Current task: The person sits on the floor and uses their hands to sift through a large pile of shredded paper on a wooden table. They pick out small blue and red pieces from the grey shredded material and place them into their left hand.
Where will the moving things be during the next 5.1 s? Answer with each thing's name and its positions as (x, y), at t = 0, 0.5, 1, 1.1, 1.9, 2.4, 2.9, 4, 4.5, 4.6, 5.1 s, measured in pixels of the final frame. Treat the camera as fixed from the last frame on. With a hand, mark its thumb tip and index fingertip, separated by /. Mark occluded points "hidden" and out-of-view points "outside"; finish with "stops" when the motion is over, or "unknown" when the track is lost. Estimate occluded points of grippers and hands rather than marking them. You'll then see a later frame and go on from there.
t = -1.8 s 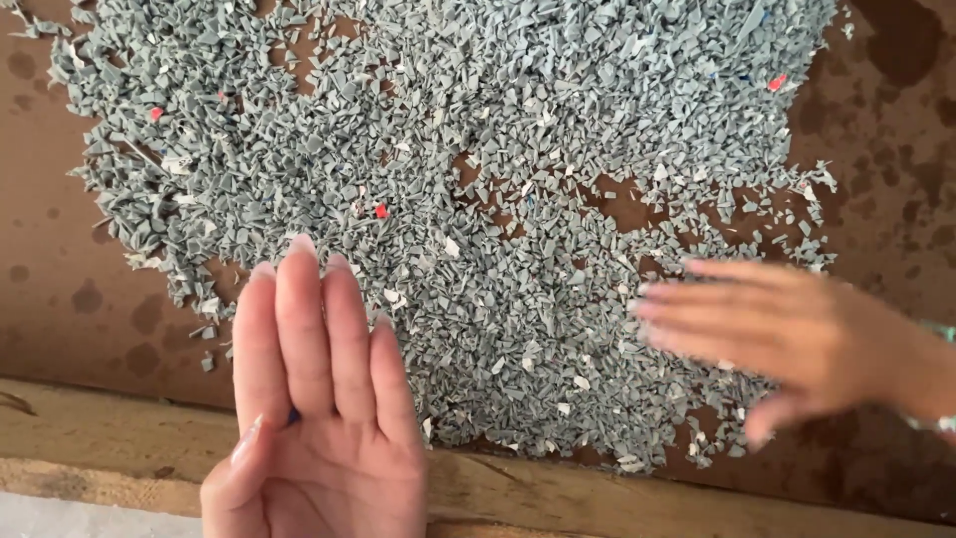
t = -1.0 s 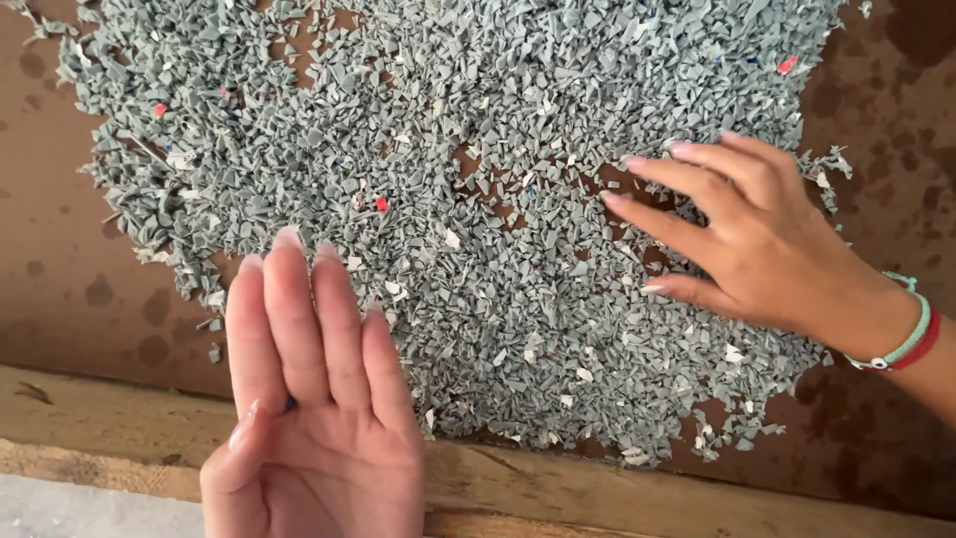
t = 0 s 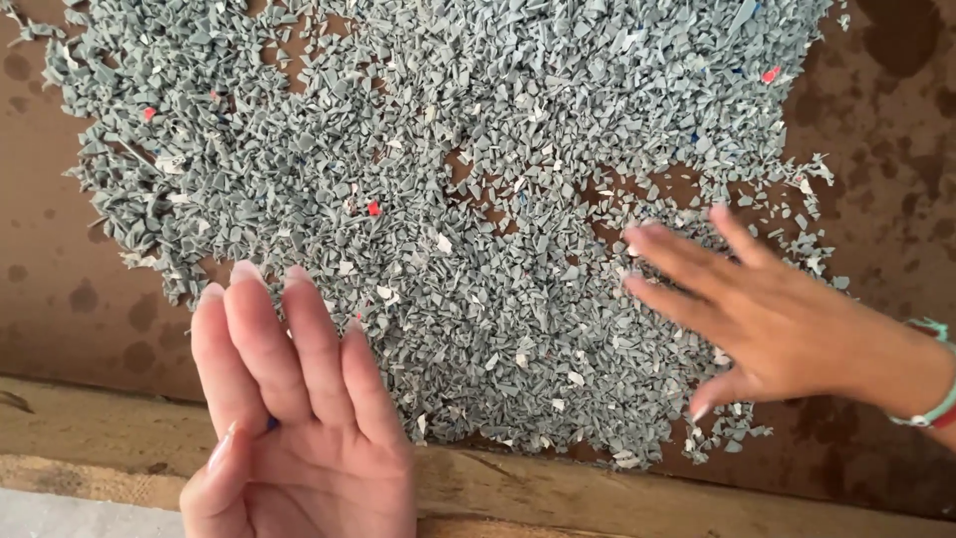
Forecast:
small dark blue flake: (272, 424) (279, 420) (285, 418) (286, 414) (287, 408) (419, 398) (546, 388) (357, 425) (370, 418) stops
small blue flake: hidden hidden hidden hidden (656, 203) (667, 219) (572, 405) (389, 426) (404, 420) stops
left hand: (241, 435)/(213, 289) (247, 433)/(224, 294) (251, 433)/(228, 293) (254, 431)/(231, 291) (260, 417)/(239, 292) (328, 399)/(355, 251) (493, 343)/(612, 284) (298, 413)/(356, 287) (306, 406)/(361, 289) (304, 408)/(359, 290) (300, 402)/(359, 284)
right hand: (697, 399)/(632, 278) (674, 213)/(671, 203) (672, 197)/(674, 191) (683, 196)/(686, 187) (672, 209)/(670, 199) (688, 224)/(694, 211) (649, 388)/(632, 381) (694, 273)/(645, 159) (755, 401)/(706, 286) (737, 312)/(718, 211) (685, 206)/(686, 195)

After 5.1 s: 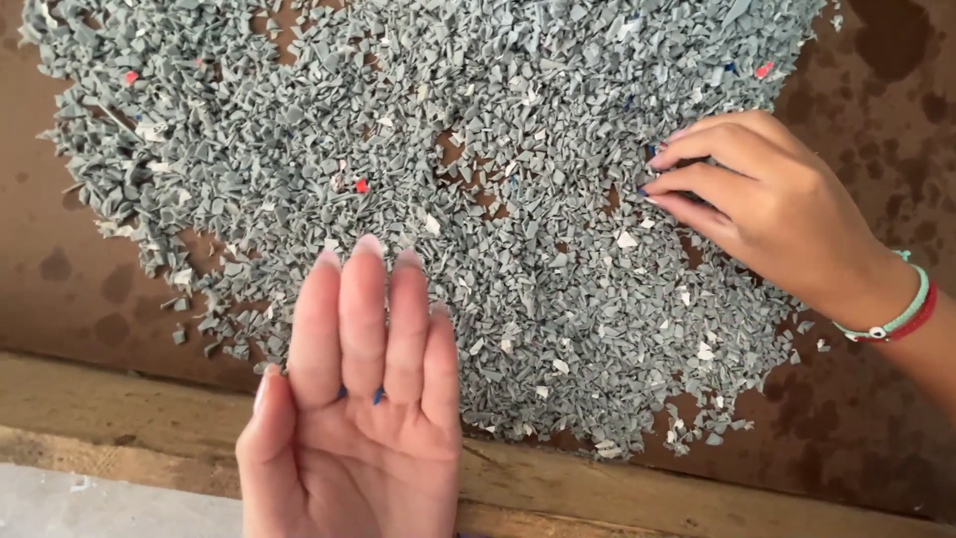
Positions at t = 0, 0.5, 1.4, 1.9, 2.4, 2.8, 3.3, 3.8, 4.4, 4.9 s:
small dark blue flake: (342, 393) (411, 384) (395, 394) (405, 401) (405, 399) (404, 396) (406, 396) (530, 379) (477, 389) (481, 392)
small blue flake: (378, 396) (441, 390) (424, 397) (438, 402) (438, 402) (437, 399) (439, 398) (550, 391) (505, 396) (511, 397)
larger blue flake: (642, 190) (583, 241) (405, 394) (414, 401) (412, 400) (411, 397) (413, 398) (536, 383) (485, 391) (489, 393)
left hand: (277, 380)/(337, 265) (389, 355)/(460, 247) (366, 363)/(443, 253) (364, 385)/(429, 275) (366, 385)/(437, 274) (367, 379)/(438, 269) (367, 377)/(441, 269) (511, 353)/(585, 275) (457, 353)/(539, 263) (452, 362)/(537, 269)
right hand: (662, 200)/(663, 189) (691, 231)/(701, 212) (737, 200)/(707, 185) (718, 213)/(698, 195) (683, 183)/(667, 168) (674, 179)/(665, 167) (682, 178)/(671, 168) (645, 348)/(636, 324) (744, 196)/(729, 173) (711, 200)/(702, 189)

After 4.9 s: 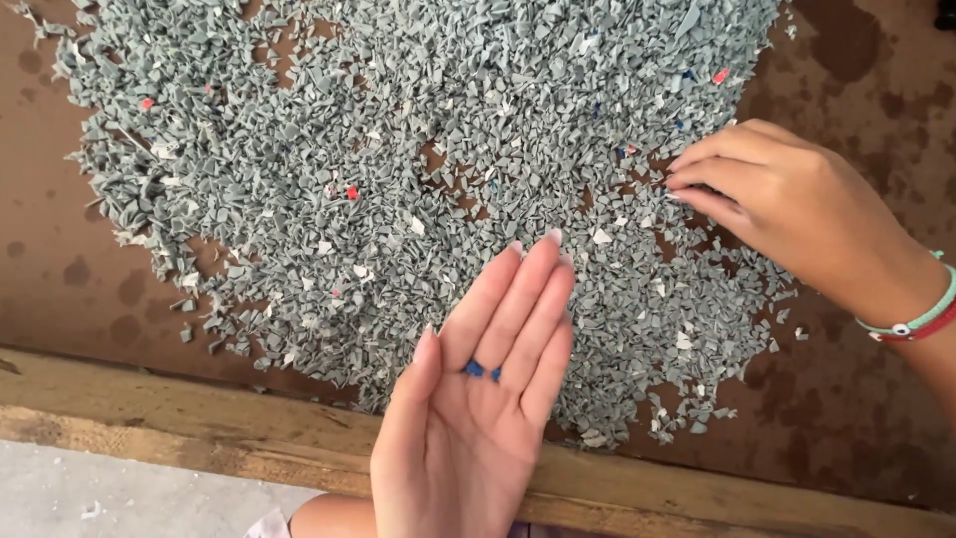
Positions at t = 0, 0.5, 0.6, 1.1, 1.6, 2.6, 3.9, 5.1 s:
small dark blue flake: (468, 369) (471, 374) (471, 373) (475, 367) (507, 364) (485, 365) (491, 365) (526, 366)
small blue flake: (496, 374) (498, 378) (499, 377) (501, 372) (531, 372) (509, 373) (515, 372) (548, 378)
larger blue flake: (475, 369) (479, 375) (479, 374) (481, 367) (513, 363) (491, 364) (497, 366) (532, 365)
left hand: (440, 341)/(521, 254) (442, 350)/(524, 257) (445, 351)/(524, 260) (444, 342)/(528, 252) (491, 341)/(561, 254) (460, 339)/(544, 254) (465, 338)/(560, 253) (506, 337)/(585, 272)
right hand: (690, 196)/(681, 186) (707, 169)/(693, 157) (704, 167)/(692, 157) (709, 166)/(708, 153) (692, 209)/(684, 194) (679, 186)/(672, 172) (679, 180)/(673, 168) (626, 363)/(605, 349)

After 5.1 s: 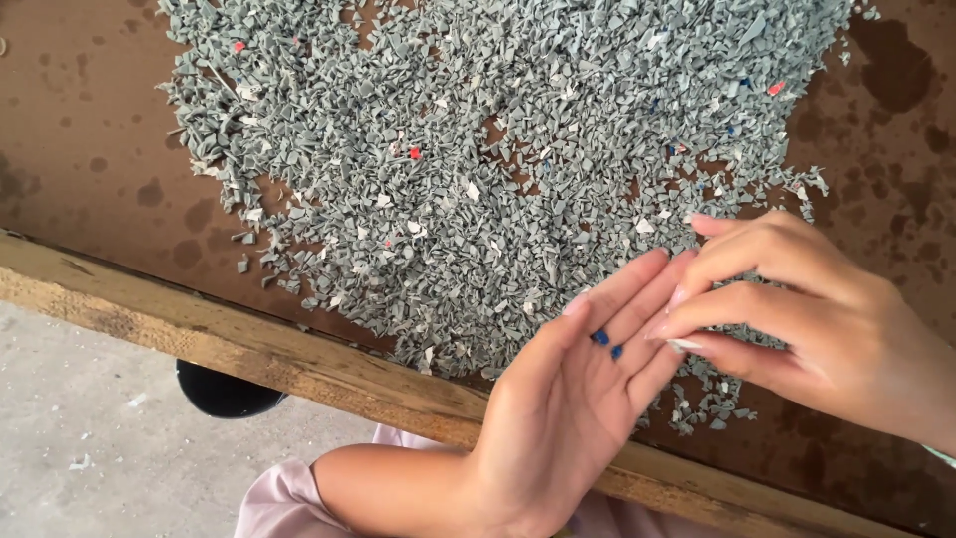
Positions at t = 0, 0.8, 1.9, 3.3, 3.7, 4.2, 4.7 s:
small dark blue flake: (596, 338) (518, 305) (534, 310) (552, 304) (572, 315) (557, 314) (548, 311)
small blue flake: (617, 351) (543, 314) (560, 317) (575, 311) (593, 327) (581, 323) (572, 319)
larger blue flake: (602, 338) (525, 306) (540, 311) (556, 306) (578, 316) (563, 314) (553, 311)
blue flake: hidden hidden hidden (709, 160) (645, 129) (657, 144) (662, 138)
left hand: (584, 306)/(661, 260) (497, 291)/(564, 212) (509, 296)/(578, 222) (536, 290)/(608, 220) (568, 298)/(631, 236) (541, 305)/(612, 227) (529, 299)/(607, 218)
right hand: (686, 352)/(671, 334) (701, 283)/(675, 182) (744, 267)/(713, 152) (725, 181)/(739, 177) (742, 207)/(754, 192) (664, 159)/(662, 155) (674, 142)/(683, 140)

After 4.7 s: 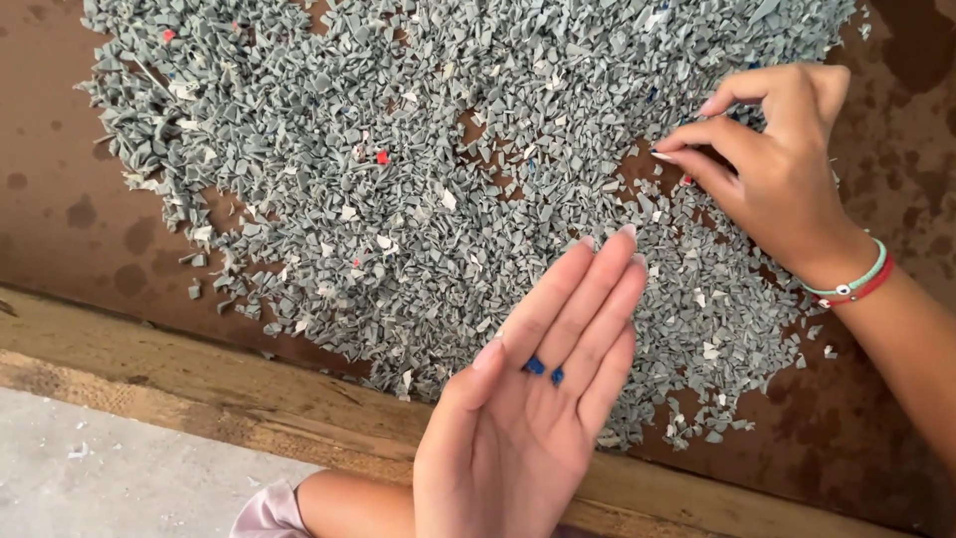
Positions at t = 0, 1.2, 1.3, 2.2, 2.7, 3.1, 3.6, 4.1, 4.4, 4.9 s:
small dark blue flake: (530, 366) (520, 355) (510, 358) (536, 358) (585, 379) (582, 389) (597, 397) (613, 397) (614, 390) (616, 386)
small blue flake: (557, 375) (546, 364) (536, 367) (560, 369) (611, 394) (612, 401) (624, 410) (642, 410) (641, 402) (643, 397)
larger blue flake: (536, 366) (526, 355) (516, 358) (542, 358) (591, 379) (589, 388) (603, 399) (619, 398) (619, 391) (620, 387)
blue flake: (654, 151) (519, 403) (509, 408) (541, 400) (620, 424) (641, 421) (662, 418) (686, 418) (685, 415) (692, 409)
tiny blue fleck: hidden hidden hidden (700, 213) (577, 412) (576, 423) (590, 430) (607, 429) (610, 422) (611, 417)
left hand: (508, 357)/(594, 252) (505, 337)/(580, 240) (485, 343)/(567, 243) (522, 343)/(597, 247) (574, 346)/(667, 281) (568, 362)/(659, 292) (573, 372)/(668, 307) (591, 374)/(683, 308) (588, 369)/(675, 301) (593, 364)/(681, 297)
right hand: (664, 145)/(674, 144) (771, 187)/(769, 165) (713, 170)/(725, 163) (692, 217)/(737, 213) (814, 332)/(778, 326) (855, 190)/(842, 158) (837, 285)/(813, 191) (877, 270)/(843, 175) (795, 247)/(819, 120) (845, 227)/(867, 107)

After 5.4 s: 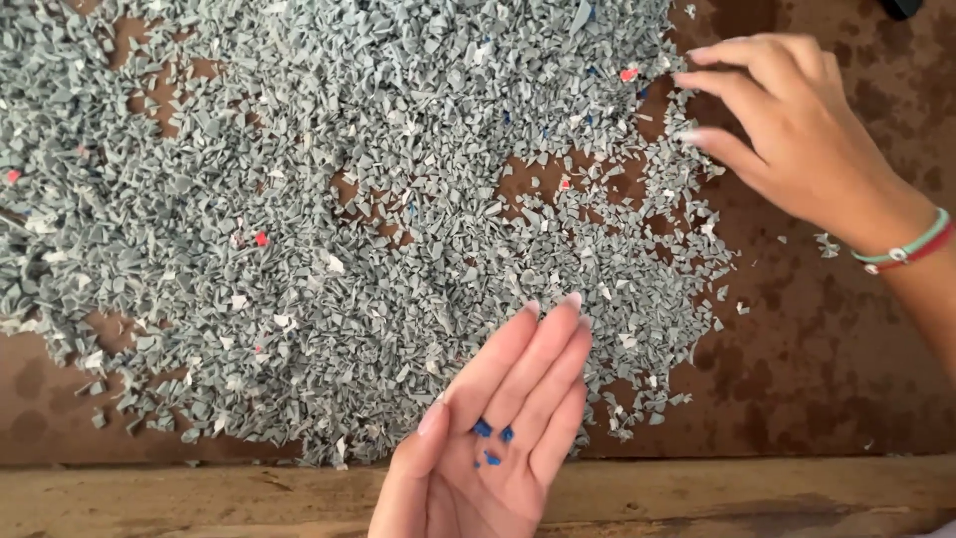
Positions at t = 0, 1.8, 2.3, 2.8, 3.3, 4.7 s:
small dark blue flake: (478, 429) hidden (404, 412) (417, 405) (393, 424) (415, 399)
small blue flake: (506, 435) hidden (428, 415) (441, 409) (424, 426) (438, 402)
larger blue flake: (484, 429) hidden (411, 411) (422, 404) (402, 422) (421, 397)
blue flake: (491, 457) hidden (417, 440) (428, 432) (406, 457) (423, 424)
blue flake: hidden hidden (401, 443) (410, 438) (389, 463) (406, 430)
left hand: (450, 412)/(534, 321) (706, 386)/(762, 378) (370, 379)/(449, 285) (351, 373)/(455, 277) (321, 397)/(441, 281) (370, 372)/(475, 309)

